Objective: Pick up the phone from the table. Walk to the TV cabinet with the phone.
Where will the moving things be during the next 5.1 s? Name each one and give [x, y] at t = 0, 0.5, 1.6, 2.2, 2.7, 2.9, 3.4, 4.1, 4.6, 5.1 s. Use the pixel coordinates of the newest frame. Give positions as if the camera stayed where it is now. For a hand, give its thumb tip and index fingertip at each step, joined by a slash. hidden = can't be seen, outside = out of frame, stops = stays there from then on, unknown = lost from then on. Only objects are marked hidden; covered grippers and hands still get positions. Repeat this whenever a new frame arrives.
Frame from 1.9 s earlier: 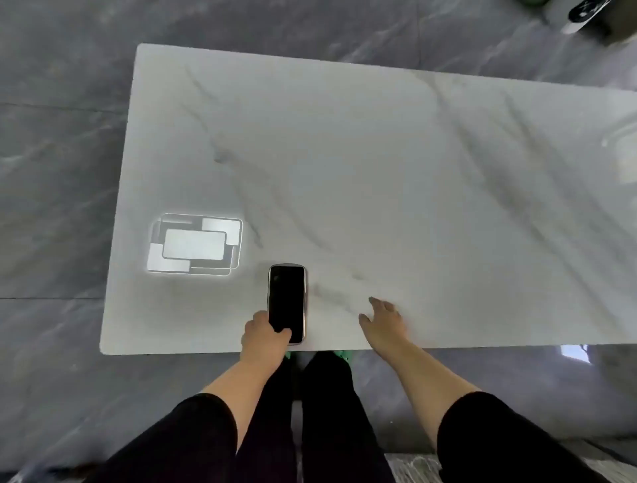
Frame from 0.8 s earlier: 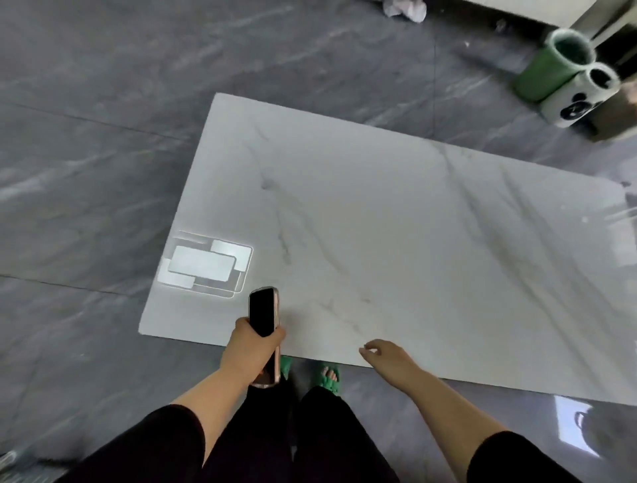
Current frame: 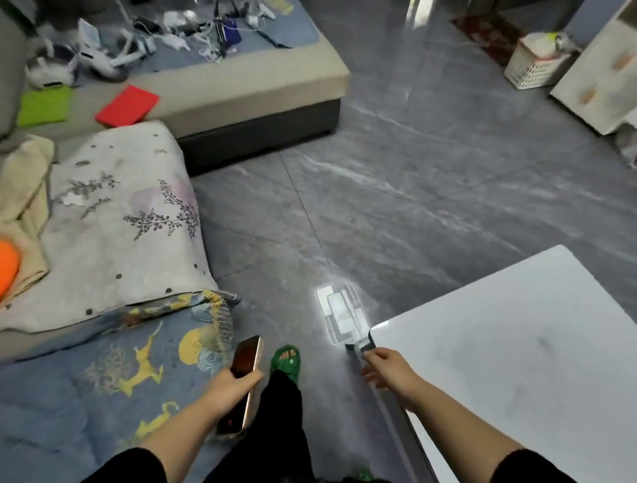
black smartphone in a gold-edged case: [240, 385] [263, 242] [485, 99] [627, 123] outside outside outside outside outside outside
left hand: [262, 377]/[255, 389] [280, 234]/[273, 246] [499, 104]/[490, 101] outside/[629, 130] outside outside outside outside outside outside
right hand: [365, 357]/[363, 366] [387, 301]/[383, 307] [524, 180]/[519, 178] outside outside outside outside outside outside outside

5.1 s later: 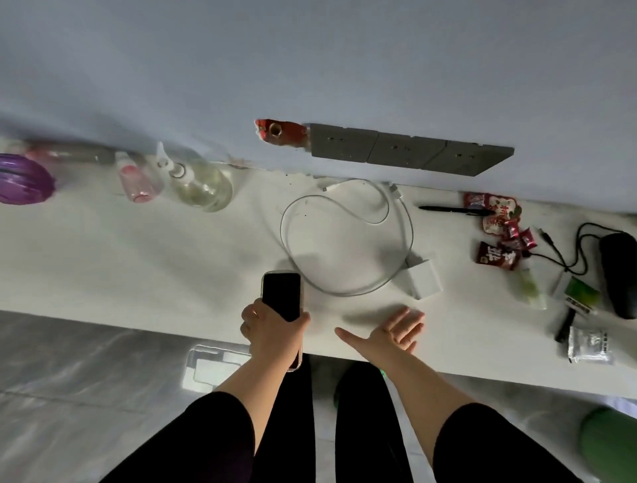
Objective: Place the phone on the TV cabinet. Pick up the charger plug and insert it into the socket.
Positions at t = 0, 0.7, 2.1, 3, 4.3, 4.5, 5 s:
black smartphone in a gold-edged case: [282, 314] [271, 287] [281, 288] stops
white charger plug: [423, 279] [423, 279] [386, 266] [340, 173] [336, 168] [334, 167] [334, 162]
left hand: [305, 315]/[265, 308] [300, 288]/[240, 277] [407, 272]/[402, 274] [349, 159]/[350, 176] [341, 164]/[350, 174] [339, 160]/[347, 171] [341, 148]/[342, 162]
right hand: [334, 327]/[408, 309] [332, 326]/[406, 309] [391, 317]/[442, 268] [359, 316]/[420, 261] stops

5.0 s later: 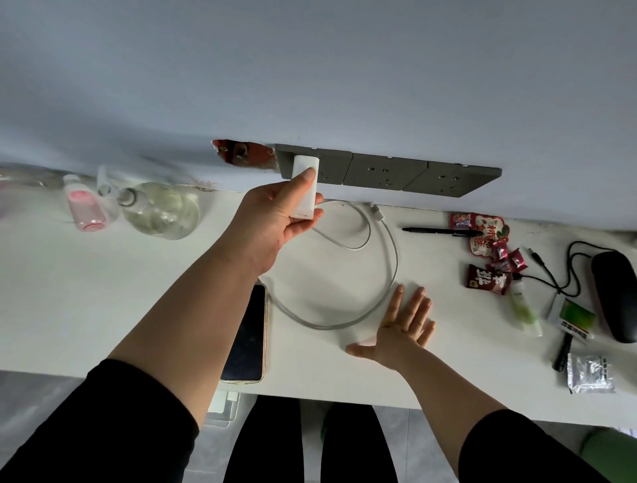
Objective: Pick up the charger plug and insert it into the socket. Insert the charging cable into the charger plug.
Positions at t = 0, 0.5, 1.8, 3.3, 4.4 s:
white charging cable: [317, 327] [317, 327] [326, 379] [279, 390] [304, 376]
left hand: [310, 170]/[313, 186] [362, 255]/[347, 253] [355, 244]/[360, 247] [309, 230]/[311, 231] [295, 230]/[309, 229]
right hand: [341, 350]/[404, 287] [351, 343]/[406, 286] [370, 335]/[416, 274] [337, 332]/[370, 270] [337, 331]/[369, 270]

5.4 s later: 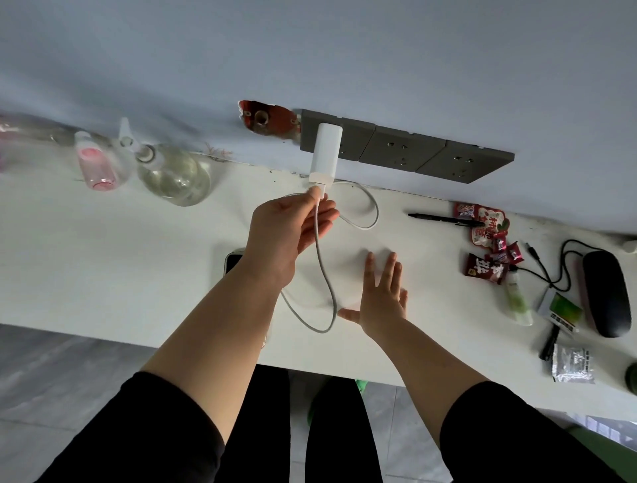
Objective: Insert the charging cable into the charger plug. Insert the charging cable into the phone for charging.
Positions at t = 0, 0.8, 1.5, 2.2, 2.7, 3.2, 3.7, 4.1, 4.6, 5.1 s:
black smartphone in a gold-edged case: [234, 265] [234, 265] [234, 265] [234, 265] [195, 316] [54, 370] hidden hidden hidden outside
white charging cable: [317, 331] [322, 330] [313, 326] [270, 317] [246, 295] [151, 278] hidden hidden [32, 294] [126, 279]
left hand: [313, 184]/[326, 198] [321, 190]/[311, 193] [225, 236]/[227, 210] [151, 291]/[163, 285] [125, 290]/[140, 298] outside/[0, 349] outside unknown
right hand: [338, 308]/[375, 251] [337, 307]/[374, 251] [359, 316]/[371, 270] [238, 312]/[199, 296] [238, 341]/[214, 294] [155, 418]/[190, 283] outside/[141, 293] outside/[142, 314] outside/[167, 313] outside/[189, 312]

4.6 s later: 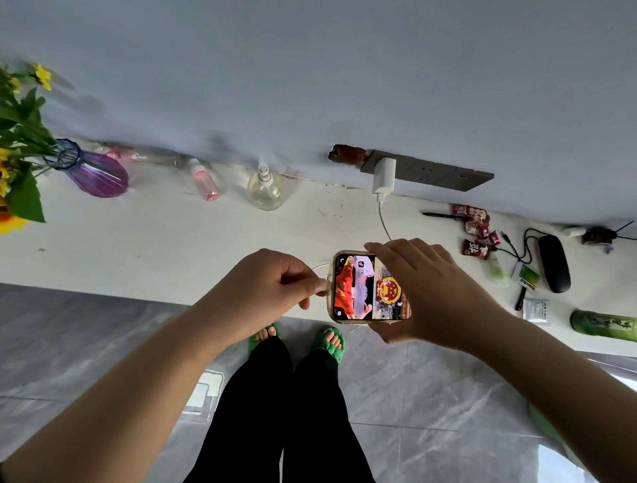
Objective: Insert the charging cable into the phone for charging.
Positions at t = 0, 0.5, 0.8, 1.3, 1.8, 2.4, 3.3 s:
black smartphone in a gold-edged case: [376, 287] [372, 287] [367, 284] [340, 283] [331, 276] [308, 258] [309, 250]
left hand: [325, 278]/[320, 301] [321, 278]/[318, 287] [319, 275]/[319, 284] [329, 330]/[325, 242] [308, 299]/[306, 245] [283, 273]/[287, 234] [290, 267]/[279, 222]
right hand: [368, 333]/[370, 248] [364, 332]/[368, 251] [361, 330]/[366, 250] [342, 320]/[351, 247] [352, 309]/[354, 245] [324, 280]/[331, 243] [321, 273]/[332, 231]

